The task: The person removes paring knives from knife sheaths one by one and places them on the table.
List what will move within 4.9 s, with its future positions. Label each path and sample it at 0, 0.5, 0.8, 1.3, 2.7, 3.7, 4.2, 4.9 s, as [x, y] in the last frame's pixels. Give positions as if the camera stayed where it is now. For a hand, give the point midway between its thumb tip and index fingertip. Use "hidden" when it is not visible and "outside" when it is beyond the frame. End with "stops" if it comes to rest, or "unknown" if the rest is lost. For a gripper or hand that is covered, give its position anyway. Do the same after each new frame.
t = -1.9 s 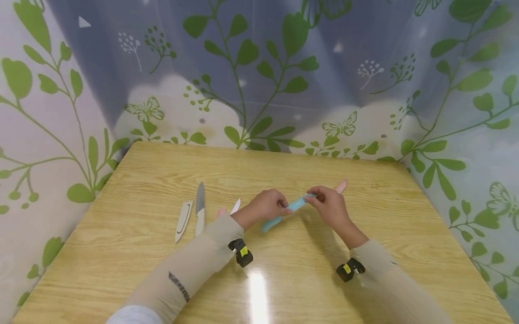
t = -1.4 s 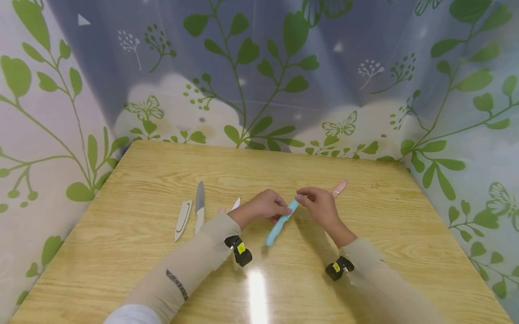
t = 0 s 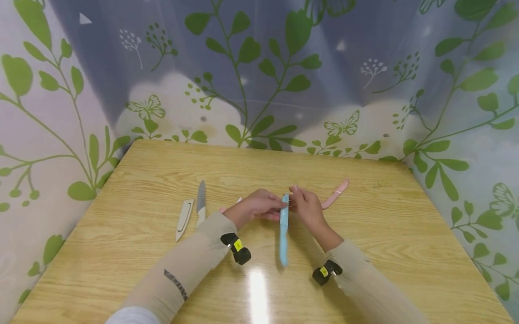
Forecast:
blue-handled paring knife: [284, 236] [280, 231] [279, 228] [278, 227] [280, 228] [282, 216] [282, 212] [280, 211]
blue knife sheath: [285, 212] [280, 205] [278, 203] [277, 202] [272, 203] [260, 204] [258, 208] [256, 209]
left hand: [285, 204] [281, 199] [279, 198] [278, 196] [271, 196] [255, 199] [251, 204] [250, 205]
right hand: [290, 186] [284, 199] [275, 205] [272, 212] [272, 221] [285, 217] [290, 209] [291, 206]

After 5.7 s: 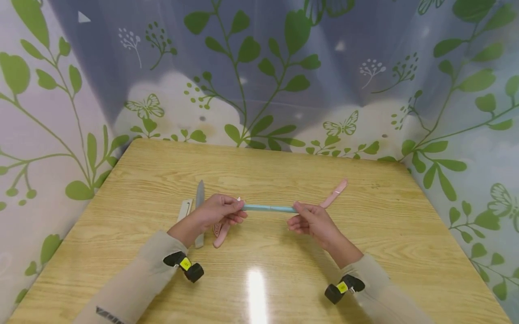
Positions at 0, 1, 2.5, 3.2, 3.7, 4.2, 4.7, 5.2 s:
blue knife sheath: [255, 207] [254, 211] [253, 212] [252, 211] [248, 210] [246, 210] stops
left hand: [246, 206] [248, 209] [247, 211] [246, 209] [242, 208] [240, 208] [238, 209] [235, 209]

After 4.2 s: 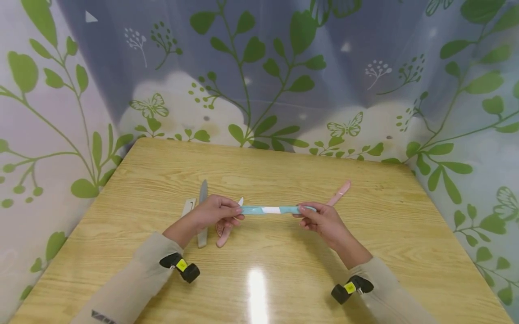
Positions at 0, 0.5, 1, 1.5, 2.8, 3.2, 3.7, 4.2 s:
blue-handled paring knife: [284, 210] [285, 208] [290, 207] [295, 205] [291, 202] [278, 207] [269, 212] [266, 214]
left hand: [243, 209] [241, 209] [238, 209] [236, 206] [246, 211] [248, 217] [244, 223] [243, 223]
right hand: [296, 205] [297, 205] [302, 205] [305, 202] [284, 211] [271, 215] [263, 221] [261, 222]

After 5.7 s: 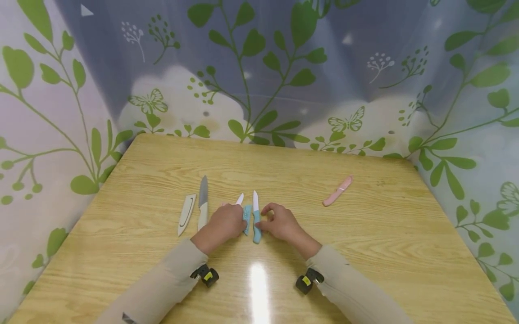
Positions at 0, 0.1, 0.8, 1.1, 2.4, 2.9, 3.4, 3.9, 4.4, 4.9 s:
left hand: [243, 221] [244, 220] [258, 209] [264, 207] [286, 204] [298, 200] [306, 198] [315, 198] [325, 199] [327, 203]
right hand: [259, 217] [259, 216] [268, 211] [274, 209] [302, 198] [313, 194] [323, 189] [328, 185] [335, 187] [336, 190]

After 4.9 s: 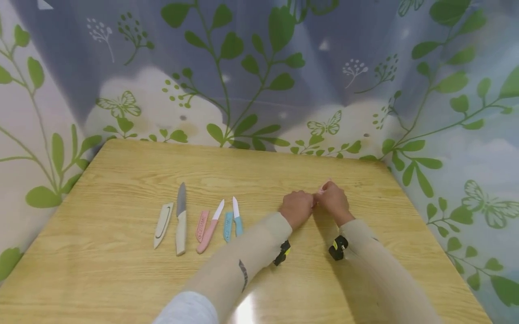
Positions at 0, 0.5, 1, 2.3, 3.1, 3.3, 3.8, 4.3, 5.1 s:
pink-handled paring knife: [316, 195] [316, 194] [319, 194] [310, 186] [291, 195] [289, 196] [283, 202] stops
pink knife sheath: [323, 188] [323, 185] [321, 185] [311, 165] [286, 173] [280, 174] [269, 183] [264, 188] [259, 197]
left hand: [309, 205] [306, 202] [305, 203] [297, 196] [275, 178] [271, 176] [268, 176] [263, 179] [252, 190]
right hand: [317, 193] [316, 192] [315, 193] [301, 181] [285, 192] [282, 195] [277, 201] [276, 206] [280, 200]

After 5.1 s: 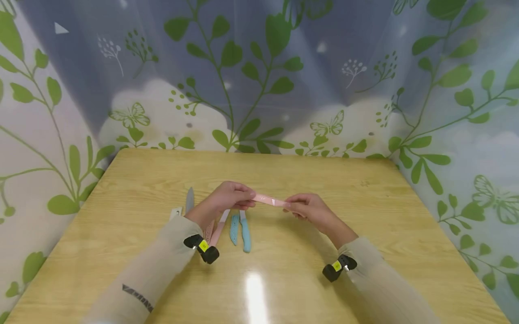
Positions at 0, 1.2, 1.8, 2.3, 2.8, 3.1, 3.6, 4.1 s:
pink knife sheath: [262, 198] [259, 201] [258, 202] [255, 203] [254, 204] [252, 205] stops
left hand: [256, 192] [251, 198] [251, 200] [249, 200] [248, 201] [246, 201] [245, 201] [242, 201]

